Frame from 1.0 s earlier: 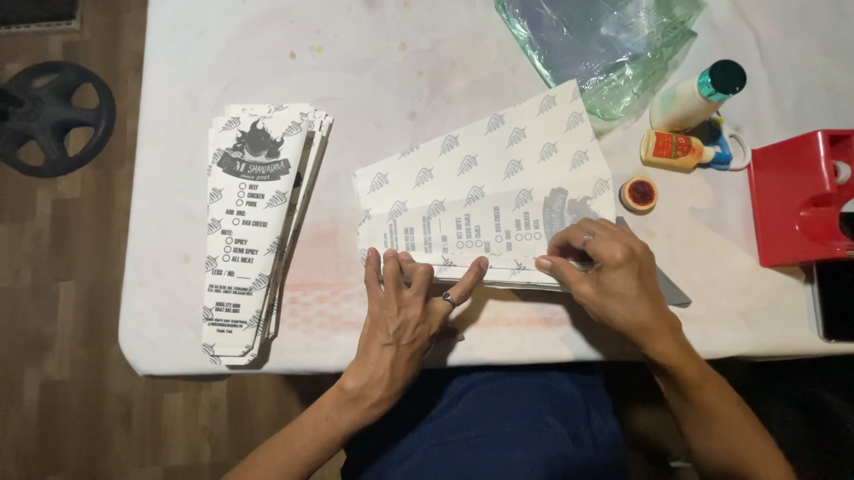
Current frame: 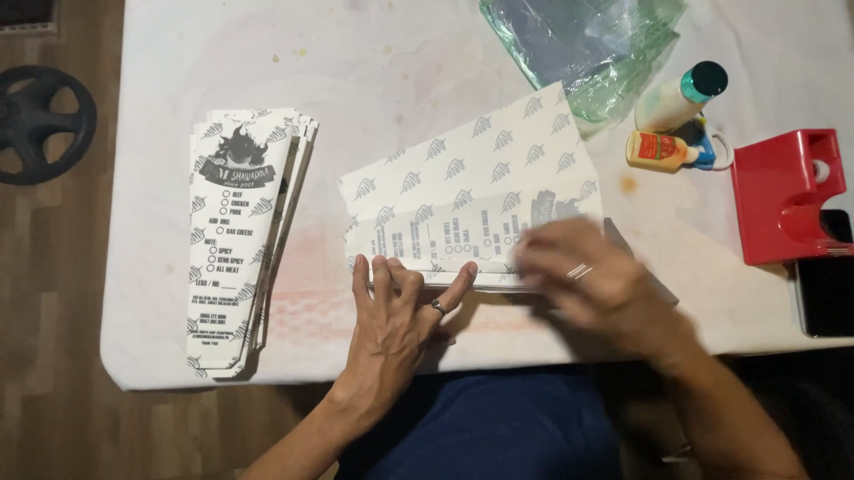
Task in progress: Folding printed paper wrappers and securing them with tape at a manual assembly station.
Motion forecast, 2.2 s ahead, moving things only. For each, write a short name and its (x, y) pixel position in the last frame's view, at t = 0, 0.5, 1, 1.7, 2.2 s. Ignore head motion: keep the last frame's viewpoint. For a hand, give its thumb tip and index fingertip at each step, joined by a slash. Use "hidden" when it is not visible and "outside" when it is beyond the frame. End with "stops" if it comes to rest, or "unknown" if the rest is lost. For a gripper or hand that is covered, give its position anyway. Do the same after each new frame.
small round orange cap: hidden hidden hidden (421, 270) (367, 263)
left hand: (409, 302)/(471, 269) (407, 306)/(471, 267) (452, 329)/(470, 265) (448, 294)/(425, 251) (377, 273)/(364, 247)
right hand: (530, 288)/(520, 258) (569, 297)/(563, 272) (579, 291)/(584, 270) (478, 285)/(481, 276) (483, 280)/(482, 273)

